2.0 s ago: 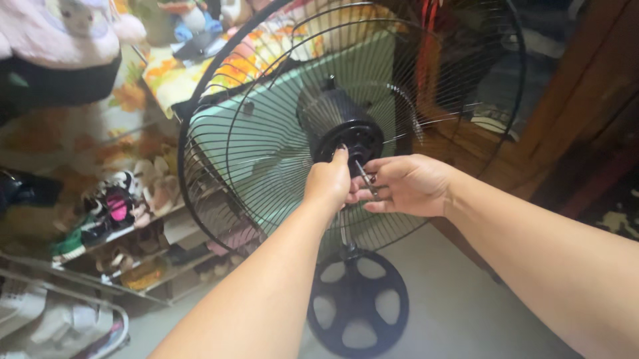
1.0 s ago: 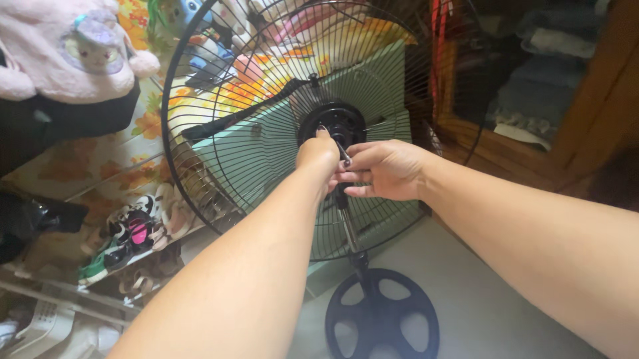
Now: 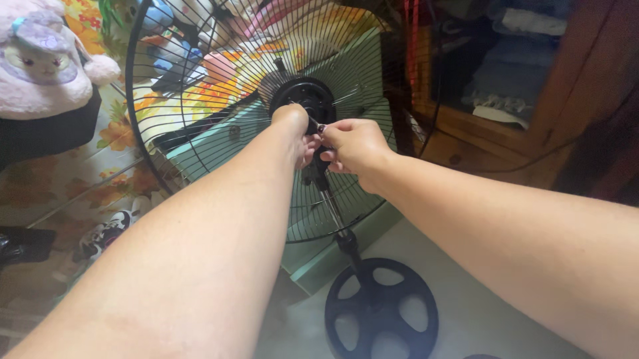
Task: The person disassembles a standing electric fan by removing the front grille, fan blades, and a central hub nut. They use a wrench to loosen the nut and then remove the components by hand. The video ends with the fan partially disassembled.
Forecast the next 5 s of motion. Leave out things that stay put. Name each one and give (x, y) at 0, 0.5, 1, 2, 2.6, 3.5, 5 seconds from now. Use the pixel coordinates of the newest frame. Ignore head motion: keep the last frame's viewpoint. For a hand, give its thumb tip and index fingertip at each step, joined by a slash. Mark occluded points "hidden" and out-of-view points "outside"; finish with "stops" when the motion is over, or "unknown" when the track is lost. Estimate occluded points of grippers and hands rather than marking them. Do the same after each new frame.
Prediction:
black wire fan grille: (290, 95) (284, 95) (286, 103) (330, 165) (322, 184) (316, 180) (291, 178)
black pedestal fan body: (323, 182) (319, 182) (320, 195) (326, 243) (304, 266) (313, 271) (296, 181)
black plastic hub nut: (305, 112) (300, 112) (300, 126) (328, 198) (312, 209) (318, 214) (311, 208)
left hand: (297, 111)/(316, 128) (287, 107)/(308, 126) (291, 122)/(309, 142) (312, 192)/(309, 208) (188, 161)/(141, 132) (305, 203)/(299, 226) (288, 198)/(301, 224)
right hand: (321, 130)/(318, 138) (317, 131)/(311, 136) (315, 147)/(312, 152) (325, 187)/(325, 212) (303, 205)/(318, 218) (336, 205)/(315, 227) (328, 199)/(297, 220)

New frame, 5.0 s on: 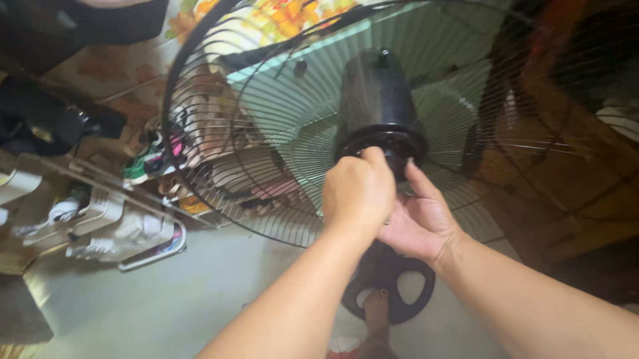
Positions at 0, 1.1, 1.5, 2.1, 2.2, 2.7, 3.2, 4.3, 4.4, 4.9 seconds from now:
black wire fan grille: (377, 120) (394, 103) (429, 112) (439, 112) (436, 110) (410, 101) (405, 105) (401, 98) (404, 97) (395, 101)
black pedestal fan body: (381, 125) (377, 119) (399, 204) (386, 214) (385, 211) (380, 207) (382, 118) (388, 111) (388, 109) (381, 110)
black plastic hub nut: (387, 164) (401, 138) (432, 169) (411, 183) (403, 179) (376, 166) (376, 161) (387, 155) (387, 153) (376, 152)
left hand: (369, 144)/(369, 176) (363, 144)/(363, 176) (374, 151)/(359, 164) (386, 163)/(389, 175) (391, 158)/(390, 170) (392, 134)/(395, 153) (385, 137)/(390, 170) (384, 132)/(389, 170) (383, 132)/(388, 169) (380, 136)/(392, 174)
right hand: (413, 160)/(364, 171) (406, 147)/(371, 171) (389, 146)/(390, 176) (413, 148)/(408, 160) (412, 147)/(407, 160) (404, 143)/(404, 176) (403, 137)/(404, 176) (402, 137)/(402, 171) (403, 134)/(406, 166) (402, 138)/(413, 171)

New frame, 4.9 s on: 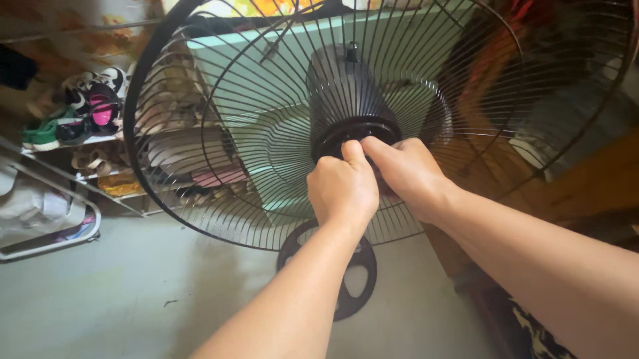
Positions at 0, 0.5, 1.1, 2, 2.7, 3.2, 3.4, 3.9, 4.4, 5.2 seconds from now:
black wire fan grille: (364, 108) (347, 108) (334, 123) (312, 106) (313, 98) (341, 116) (353, 122) (365, 131) (379, 131) (370, 130)
black pedestal fan body: (349, 115) (337, 124) (329, 133) (312, 181) (325, 180) (340, 193) (339, 196) (331, 226) stops
black plastic hub nut: (361, 146) (353, 145) (365, 146) (372, 166) (372, 166) (372, 166) (372, 166) (372, 166) (350, 193) (341, 193)
left hand: (348, 138)/(353, 176) (348, 151)/(374, 168) (345, 165)/(374, 164) (277, 199)/(272, 206) (232, 157)/(245, 151) (257, 157)/(258, 154) (274, 164)/(266, 163) (333, 171)/(339, 197) (334, 171)/(337, 179) (332, 167)/(345, 181)
right hand: (366, 143)/(373, 174) (366, 145)/(375, 154) (381, 144)/(383, 141) (405, 127)/(404, 121) (519, 79)/(510, 93) (554, 118)/(549, 131) (544, 144)/(580, 124) (437, 161)/(444, 155) (384, 158)/(355, 187) (379, 164)/(373, 174)

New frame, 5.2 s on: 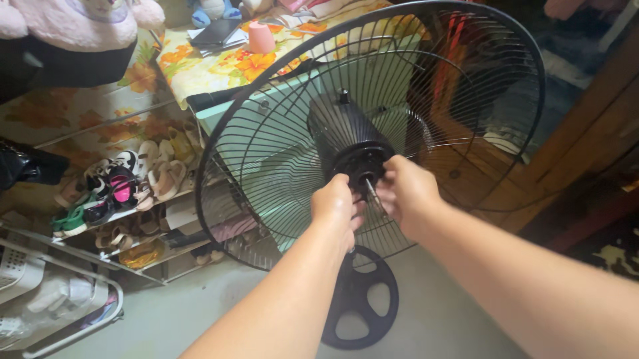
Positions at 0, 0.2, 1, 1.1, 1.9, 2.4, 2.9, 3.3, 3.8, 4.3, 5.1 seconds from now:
black wire fan grille: (369, 140) (380, 137) (383, 137) (382, 138) (378, 137) (384, 138) (379, 139) (382, 142) (380, 137) (368, 141) (379, 142)
left hand: (346, 176)/(358, 185) (347, 171)/(359, 187) (350, 166)/(365, 193) (352, 162)/(371, 192) (354, 165)/(364, 191) (353, 163)/(356, 182) (352, 162)/(360, 179) (351, 163)/(355, 178) (348, 162)/(355, 178) (350, 164)/(355, 178) (350, 164)/(363, 182)
right hand: (383, 163)/(381, 174) (386, 160)/(363, 188) (389, 167)/(359, 191) (381, 163)/(358, 188) (390, 166)/(367, 184) (397, 162)/(377, 179) (370, 171)/(378, 173) (389, 169)/(364, 188) (387, 166)/(373, 183) (382, 165)/(385, 170) (393, 165)/(364, 190)

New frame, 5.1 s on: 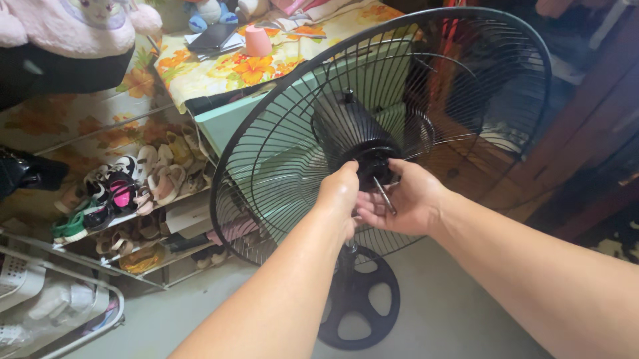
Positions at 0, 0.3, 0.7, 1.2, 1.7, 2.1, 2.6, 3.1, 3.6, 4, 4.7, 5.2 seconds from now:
left hand: (350, 163)/(363, 180) (353, 158)/(369, 183) (356, 159)/(363, 180) (362, 159)/(373, 181) (360, 157)/(368, 181) (356, 158)/(366, 176) (352, 159)/(365, 176) (347, 162)/(359, 174) (352, 164)/(357, 178) (352, 170)/(359, 181) (351, 166)/(364, 178) (353, 165)/(357, 175)
right hand: (392, 163)/(364, 188) (376, 163)/(368, 181) (390, 162)/(368, 183) (372, 172)/(374, 180) (386, 159)/(361, 186) (375, 169)/(378, 173) (369, 173)/(378, 173) (382, 158)/(361, 184) (384, 163)/(373, 179) (374, 162)/(366, 175) (380, 160)/(362, 185) (379, 171)/(380, 169)

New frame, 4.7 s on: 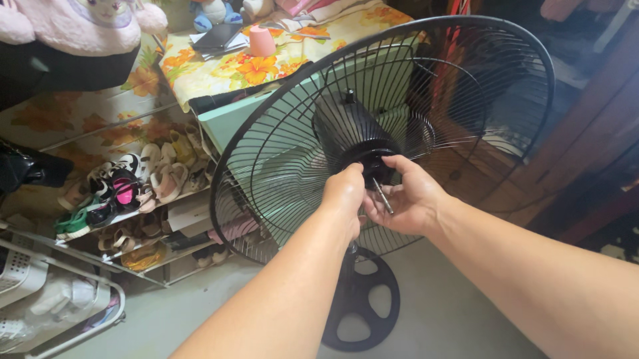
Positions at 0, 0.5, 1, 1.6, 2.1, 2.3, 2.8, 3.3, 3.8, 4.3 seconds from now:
left hand: (355, 164)/(368, 177) (357, 163)/(360, 173) (354, 163)/(366, 175) (359, 162)/(367, 177) (355, 165)/(361, 176) (357, 168)/(360, 179) (353, 169)/(362, 184) (356, 174)/(355, 182) (352, 176)/(360, 191) (357, 167)/(360, 178)
right hand: (385, 159)/(366, 184) (384, 170)/(384, 168) (381, 164)/(375, 179) (384, 160)/(376, 180) (389, 165)/(374, 185) (386, 162)/(367, 188) (396, 172)/(390, 174) (388, 165)/(382, 176) (396, 161)/(378, 178) (371, 173)/(375, 173)

